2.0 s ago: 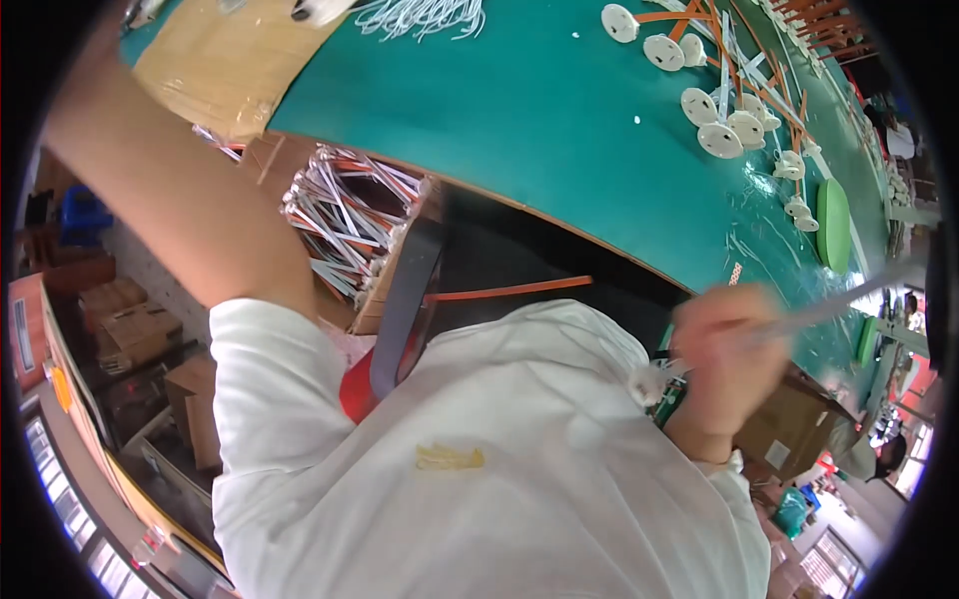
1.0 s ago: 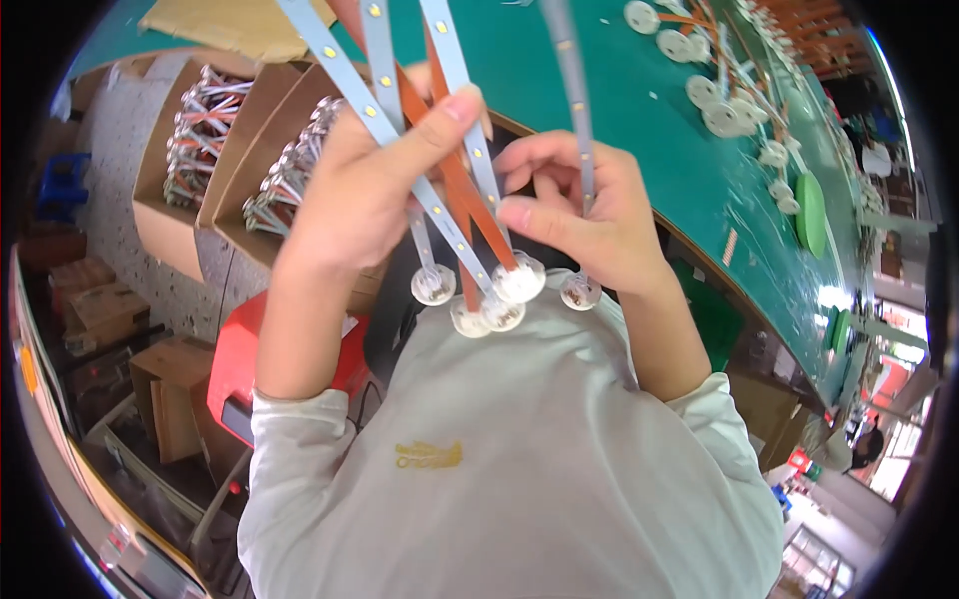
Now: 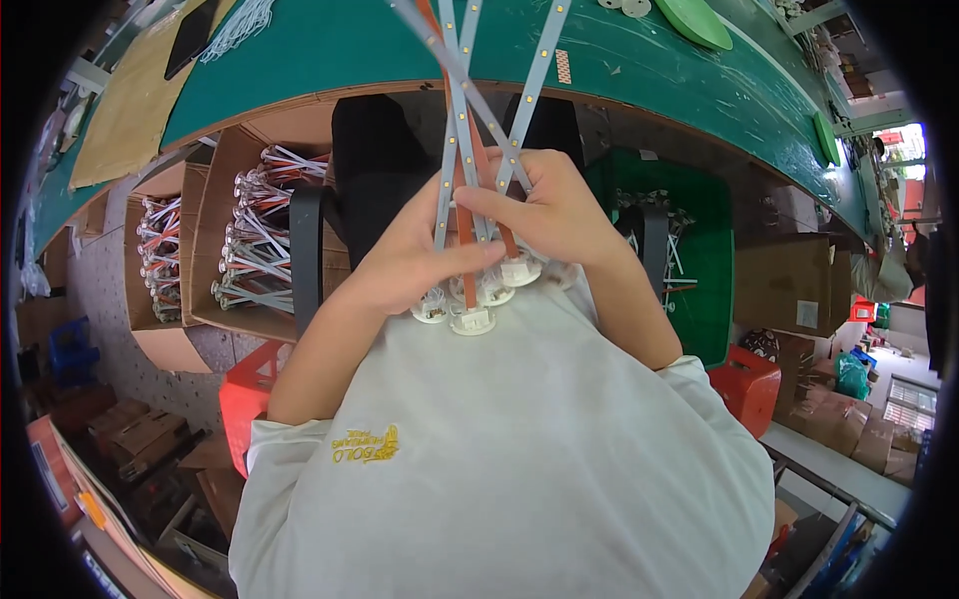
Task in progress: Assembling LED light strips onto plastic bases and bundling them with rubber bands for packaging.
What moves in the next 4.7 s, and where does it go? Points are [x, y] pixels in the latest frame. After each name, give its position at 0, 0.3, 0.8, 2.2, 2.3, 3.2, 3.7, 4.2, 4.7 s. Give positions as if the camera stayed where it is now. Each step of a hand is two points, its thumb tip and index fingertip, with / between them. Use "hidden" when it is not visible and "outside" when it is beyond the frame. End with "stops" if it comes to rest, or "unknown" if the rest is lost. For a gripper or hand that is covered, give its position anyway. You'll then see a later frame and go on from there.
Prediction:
bundle of LED strips with white bases: [472, 165] [461, 164] [453, 143] [274, 51] [292, 28] [236, 106] [251, 51] [245, 50] outside
orange-backed LED strip with white base: hidden hidden hidden hidden hidden hidden hidden [240, 280] [130, 219]
left hand: [497, 233]/[492, 164] [503, 245]/[488, 174] [252, 233]/[258, 234] [419, 299]/[422, 302] [427, 291]/[431, 295] [453, 273]/[457, 280] [400, 264]/[406, 277] [221, 292]/[226, 301] [82, 314]/[79, 264]
right hand: [468, 194]/[465, 187] [469, 200]/[469, 178] [428, 150]/[428, 151] [385, 331]/[392, 330] [410, 326]/[419, 326] [260, 73]/[252, 86] [232, 27]/[237, 34] [232, 84]/[238, 103] outside

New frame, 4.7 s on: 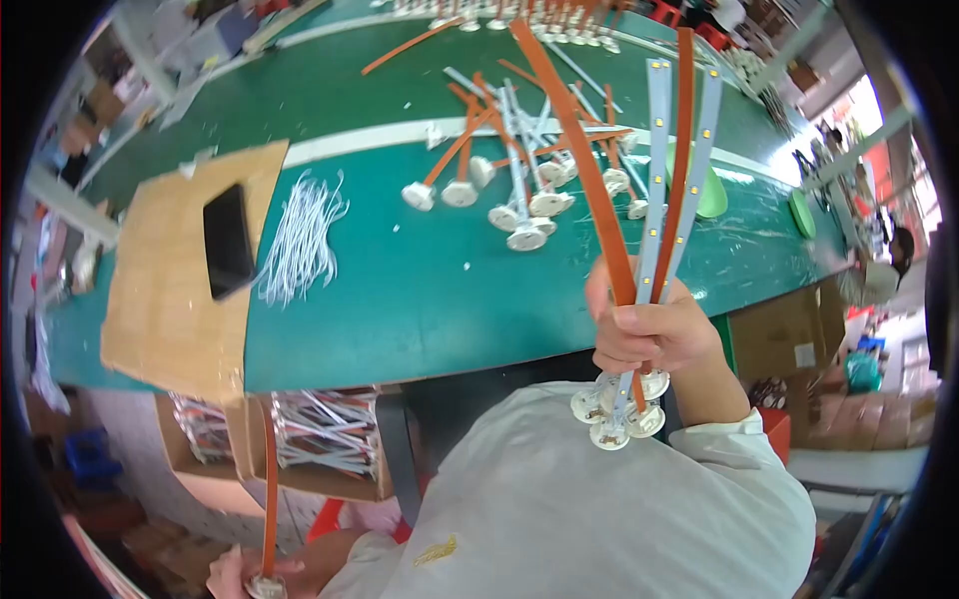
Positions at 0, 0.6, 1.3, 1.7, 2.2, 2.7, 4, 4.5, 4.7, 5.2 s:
bundle of LED strips with white bases: [637, 262] [752, 210] [746, 208] [722, 213] [733, 218] [699, 222] [597, 209] [604, 211] [608, 205] [598, 196]
orange-backed LED strip with white base: [270, 497] [211, 594] [630, 186] [668, 180] [666, 171] [608, 188] hidden hidden hidden hidden
left hand: [261, 583]/[231, 543] [229, 592]/[185, 560] [608, 255]/[610, 274] [639, 290]/[626, 332] [640, 290]/[637, 284] [615, 189]/[619, 241] [610, 251]/[608, 236] [619, 248]/[615, 234] [615, 231]/[607, 227] [615, 238]/[611, 233]
right hand: [619, 312]/[601, 314] [760, 169]/[763, 171] [723, 223]/[708, 190] [712, 208]/[692, 207] [717, 207]/[707, 220] [692, 196]/[665, 200] [609, 252]/[628, 192] [648, 235]/[639, 220] [652, 245]/[642, 229] [676, 231]/[663, 222]

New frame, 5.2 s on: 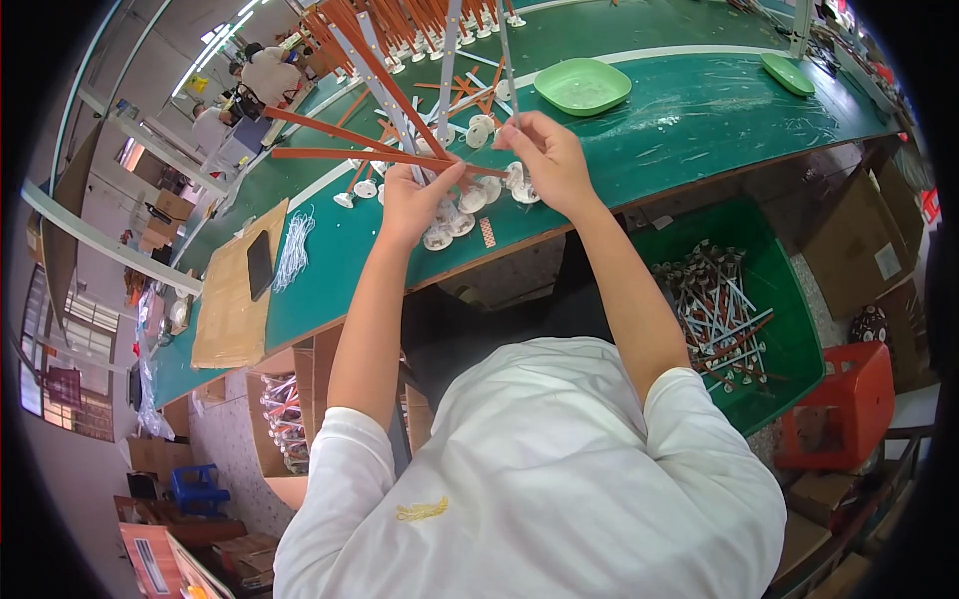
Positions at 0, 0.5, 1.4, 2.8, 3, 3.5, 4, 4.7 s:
bundle of LED strips with white bases: [420, 142] [423, 139] [422, 139] [292, 236] [314, 290] stops
orange-backed LED strip with white base: [405, 159] [403, 157] [407, 141] [445, 112] [426, 131] hidden hidden hidden
left hand: [459, 164]/[460, 163] [464, 169]/[461, 166] [463, 176]/[452, 172] [285, 225]/[298, 219] [291, 285]/[295, 279] [304, 293]/[309, 287] [302, 288]/[309, 284] [302, 281]/[310, 281]
right hand: [509, 130]/[504, 130] [493, 178]/[500, 166] [496, 179]/[501, 166] [496, 85]/[492, 80] [449, 87]/[448, 86] [410, 143]/[433, 141] [409, 121]/[423, 119] [416, 145]/[433, 135]

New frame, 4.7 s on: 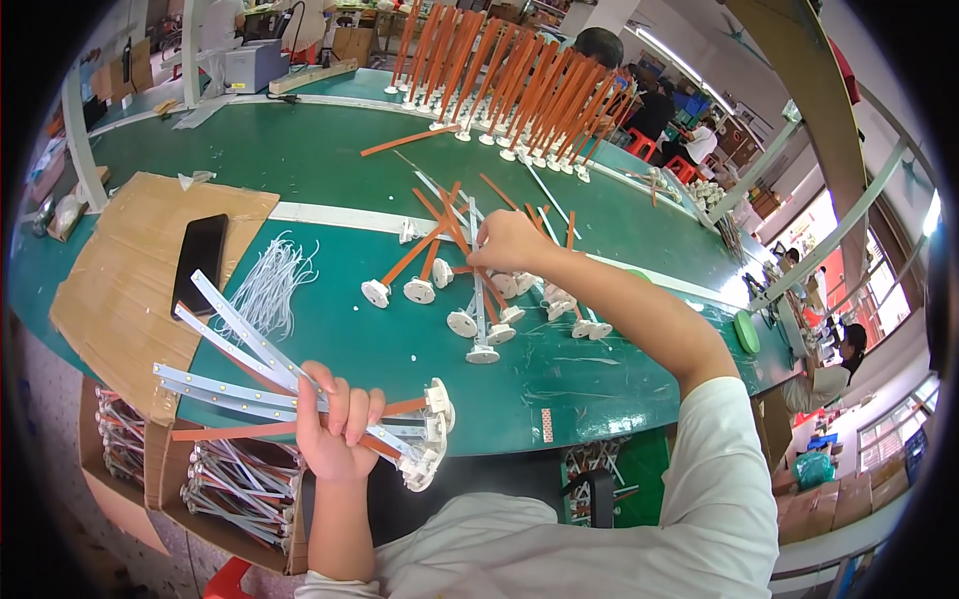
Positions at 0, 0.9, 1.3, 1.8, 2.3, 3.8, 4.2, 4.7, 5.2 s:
bundle of LED strips with white bases: [307, 401] [310, 390] [505, 312] [558, 313] [573, 301] [604, 334] [540, 301] [618, 379] [628, 365]
small bunch of LED strips with white bases: [479, 273] [550, 243] [625, 275] hidden hidden hidden hidden hidden hidden
left hand: [296, 374]/[322, 391] [299, 365]/[325, 379] [547, 324]/[528, 329] [569, 382]/[570, 272] [570, 336]/[561, 301] [720, 253]/[691, 251] [680, 248]/[644, 209] [344, 433]/[332, 424] [288, 456]/[289, 461]
right hand: [474, 259]/[492, 258] [553, 276]/[568, 278] [589, 267]/[588, 274] [530, 335]/[578, 248] [576, 266]/[602, 221] [582, 346]/[584, 273] [529, 296]/[515, 289] [625, 335]/[619, 366] [670, 320]/[666, 351]

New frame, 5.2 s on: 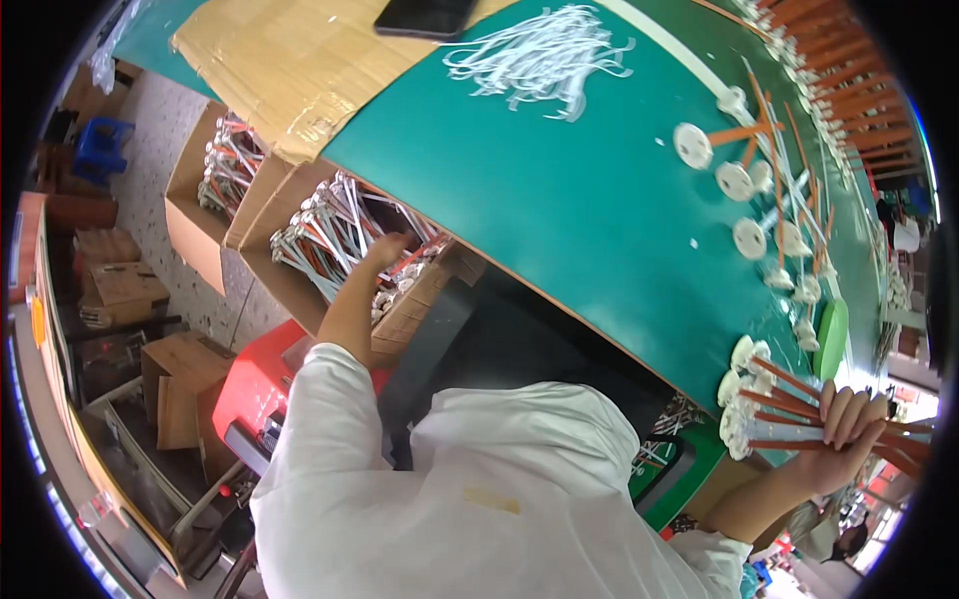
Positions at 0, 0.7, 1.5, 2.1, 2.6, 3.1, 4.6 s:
bundle of LED strips with white bases: [832, 422] [846, 402] [828, 332] [819, 244] [870, 265] [848, 240] [906, 321]
left hand: [421, 238]/[416, 243] [379, 239]/[363, 243] [529, 128]/[490, 27] unknown
right hand: [881, 425]/[857, 441] [904, 385]/[879, 404] [813, 237]/[820, 200] [804, 182]/[819, 194] [869, 224]/[884, 178] [884, 223]/[864, 204] unknown

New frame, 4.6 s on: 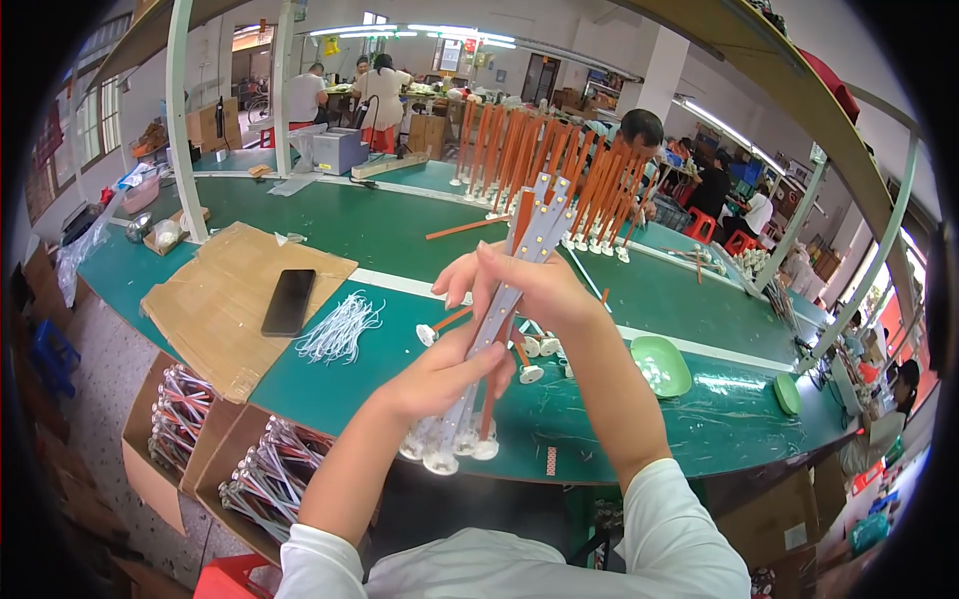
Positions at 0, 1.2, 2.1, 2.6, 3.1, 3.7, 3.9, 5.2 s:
bundle of LED strips with white bases: [494, 314] [484, 306] [295, 402] [325, 410] [343, 418] [510, 464] [513, 471] [506, 473]
thin white tie band: hidden hidden hidden [366, 325] [377, 338] [478, 489] [488, 491] [505, 506]
left hand: [505, 343]/[519, 340] [480, 297]/[504, 316] [245, 375]/[281, 404] [301, 401]/[335, 430] [326, 414]/[373, 427] [502, 495]/[540, 478] [507, 487]/[534, 473] [509, 487]/[512, 505]
right hand: [483, 245]/[483, 311] [478, 237]/[481, 276] [380, 321]/[381, 314] [386, 312]/[381, 310] [400, 319]/[401, 321] [535, 495]/[537, 465] [535, 504]/[549, 470] [522, 516]/[537, 496]

